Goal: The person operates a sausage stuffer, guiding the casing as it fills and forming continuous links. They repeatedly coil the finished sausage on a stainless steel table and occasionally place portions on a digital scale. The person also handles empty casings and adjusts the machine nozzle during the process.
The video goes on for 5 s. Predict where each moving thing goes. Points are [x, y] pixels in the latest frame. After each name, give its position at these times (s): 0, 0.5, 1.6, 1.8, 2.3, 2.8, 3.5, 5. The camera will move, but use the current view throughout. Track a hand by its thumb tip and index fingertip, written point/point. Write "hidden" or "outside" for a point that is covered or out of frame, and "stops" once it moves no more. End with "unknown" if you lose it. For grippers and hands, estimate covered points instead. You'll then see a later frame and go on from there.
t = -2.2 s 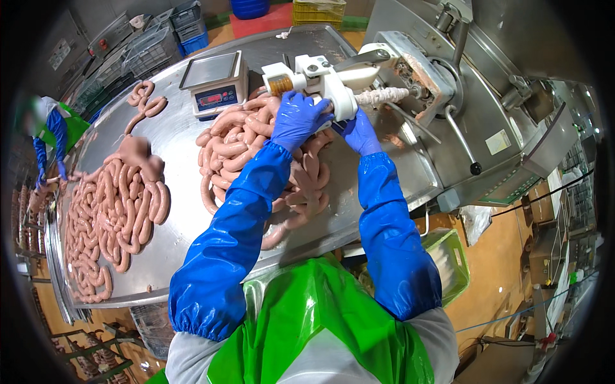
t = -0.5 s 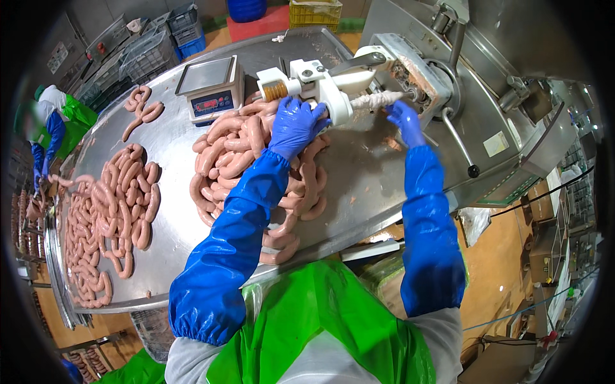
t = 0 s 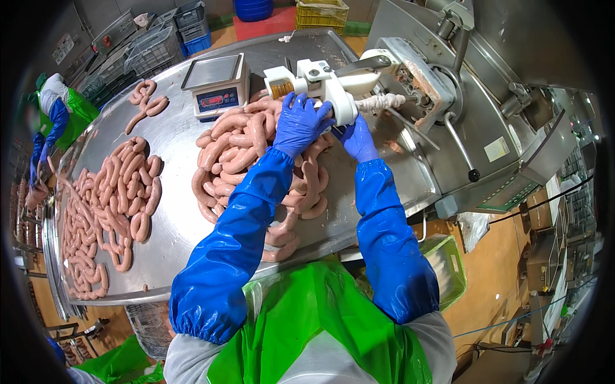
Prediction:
long chain of sausage links: [250, 168] [268, 177] [248, 167] [248, 167] [247, 164] [270, 178] [249, 164] [265, 173]
left hand: [332, 118]/[327, 106] [264, 114]/[264, 107] [329, 122]/[322, 111] [332, 123]/[325, 113] [332, 120]/[325, 109] [276, 113]/[271, 98] [328, 120]/[323, 105] [230, 106]/[215, 106]
right hand: [352, 108]/[340, 103] [354, 107]/[344, 101] [404, 108]/[397, 106] [399, 109]/[393, 105] [355, 107]/[346, 102] [354, 109]/[347, 102] [394, 109]/[387, 105] [353, 105]/[345, 100]

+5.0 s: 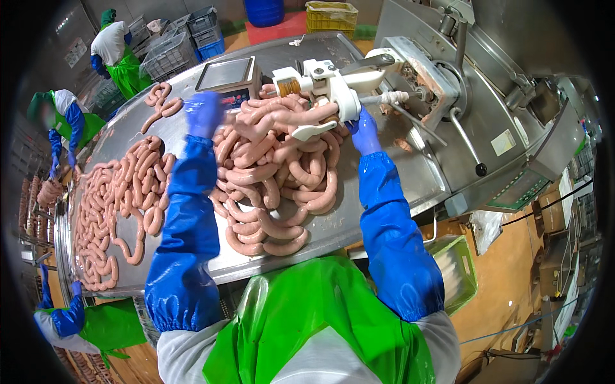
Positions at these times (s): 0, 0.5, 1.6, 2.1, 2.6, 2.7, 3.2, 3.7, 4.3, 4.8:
long chain of sausage links: [274, 171] [254, 165] [255, 165] [256, 164] [278, 180] [271, 185] [258, 170] [252, 177] [253, 178] [257, 179]
short string of sausage links: hidden hidden hidden hidden hidden hidden hidden hidden [223, 179] [251, 233]
left hand: [238, 105]/[223, 106] [335, 118]/[329, 102] [334, 115]/[330, 107] [334, 117]/[331, 106] [289, 112]/[289, 109] [261, 125]/[263, 123] [208, 253]/[197, 235] [200, 256]/[191, 250] [198, 174]/[215, 173] [157, 186]/[162, 183]
right hand: [358, 104]/[350, 99] [405, 99]/[400, 97] [420, 181]/[420, 173] [390, 245]/[384, 246] [301, 124]/[300, 109] [282, 137]/[281, 132] [279, 111]/[272, 123] [294, 181]/[303, 170] [218, 203]/[216, 197] [244, 218]/[242, 209]

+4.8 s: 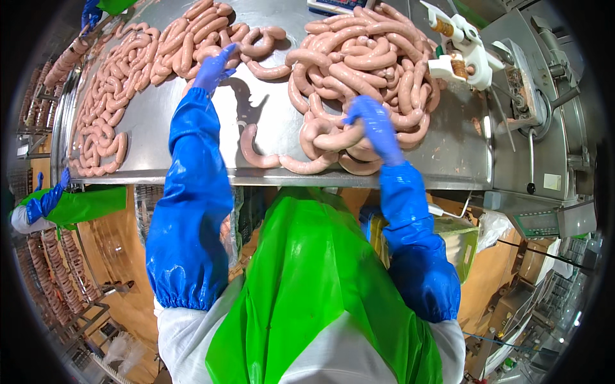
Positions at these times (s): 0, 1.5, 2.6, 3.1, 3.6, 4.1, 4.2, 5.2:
long chain of sausage links: [357, 86] [359, 80] [359, 80] [361, 87] [359, 73] [345, 81] [344, 80] [367, 105]
short string of sausage links: [338, 139] [139, 167] outside outside stops
left hand: [231, 48]/[235, 48] [143, 173]/[153, 158] outside [279, 121]/[267, 120] [194, 112]/[215, 111] [152, 128]/[156, 132] [150, 124]/[151, 131] [419, 43]/[418, 36]
right hand: [345, 121]/[343, 110] [149, 177]/[154, 183] [402, 169]/[393, 164] [350, 138]/[339, 125] [200, 116]/[202, 123] [169, 194]/[170, 203] [182, 216]/[180, 218] [434, 85]/[437, 81]

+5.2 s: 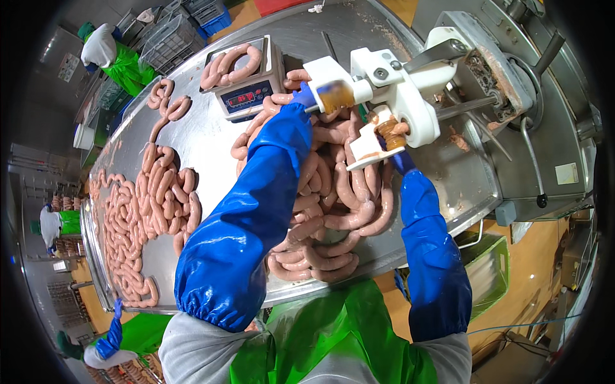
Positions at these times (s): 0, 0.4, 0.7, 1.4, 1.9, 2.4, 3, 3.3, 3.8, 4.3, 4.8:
long chain of sausage links: [327, 197] [320, 195] [296, 201] [200, 206] [188, 201] stops
rod with gathered white casing: hidden hidden hidden hidden hidden hidden hidden hidden hidden [450, 283] [471, 281]
small meat scrap: hidden hidden hidden [338, 187] [338, 187] [338, 187] [338, 187] [368, 171] hidden hidden hidden
left hand: [342, 100]/[339, 87] [346, 102]/[346, 89] [321, 112]/[323, 98] [192, 175]/[196, 166] [243, 259]/[238, 248] [322, 240]/[322, 228] [312, 189]/[283, 190] [357, 170]/[352, 163] [244, 302]/[249, 301] [279, 294]/[279, 295] [420, 294]/[417, 284]
right hand: [387, 131]/[390, 120] [371, 154]/[366, 145] [325, 200]/[329, 185] [197, 243]/[207, 224] [307, 121]/[314, 108] [403, 273]/[404, 267] [444, 318]/[443, 315] [460, 300]/[458, 295] [445, 307]/[443, 305] [446, 278]/[452, 280] [470, 278]/[470, 274]

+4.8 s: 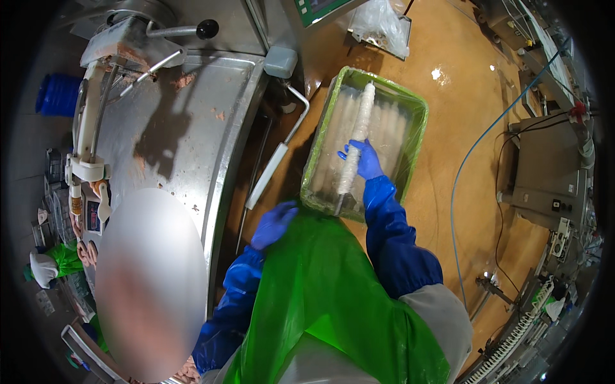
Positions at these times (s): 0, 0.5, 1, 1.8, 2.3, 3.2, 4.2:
rod with gathered white casing: [357, 142] [199, 151] [151, 247] [118, 257] [114, 249] [116, 262] [116, 258]
left hand: [290, 212]/[286, 203] [194, 217]/[180, 209] [168, 285]/[168, 283] [137, 289]/[125, 287] [128, 284]/[117, 281] stops
right hand: [349, 142]/[352, 136] [241, 63]/[233, 63] [183, 55]/[188, 30] [117, 219]/[99, 228] [113, 202]/[101, 205] [114, 228]/[97, 226] [112, 234]/[111, 237]

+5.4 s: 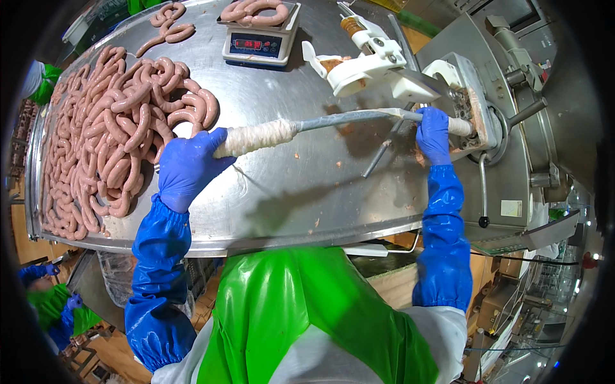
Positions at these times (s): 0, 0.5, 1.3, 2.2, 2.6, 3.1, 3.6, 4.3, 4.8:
rod with gathered white casing: [269, 134] [161, 187] [276, 153] [351, 206] [360, 236] stops
white hinged linking attachment: [367, 63] [367, 63] [367, 63] [367, 63] [380, 75] [387, 81] [385, 78] [376, 76] [370, 69]
left hand: [228, 156]/[225, 136] [138, 211]/[129, 198] [377, 111]/[371, 112] [334, 213]/[334, 196] [379, 120]/[386, 95] [389, 118]/[388, 104] [385, 118]/[386, 102] [378, 110]/[376, 90] [378, 112]/[380, 94]
right hand: [422, 119]/[419, 111] [420, 115]/[420, 110] [350, 166]/[353, 163] [418, 177]/[416, 170] [419, 138]/[411, 131] [440, 129]/[433, 124] [430, 129]/[422, 123] [390, 118]/[386, 104] [403, 107]/[390, 98]

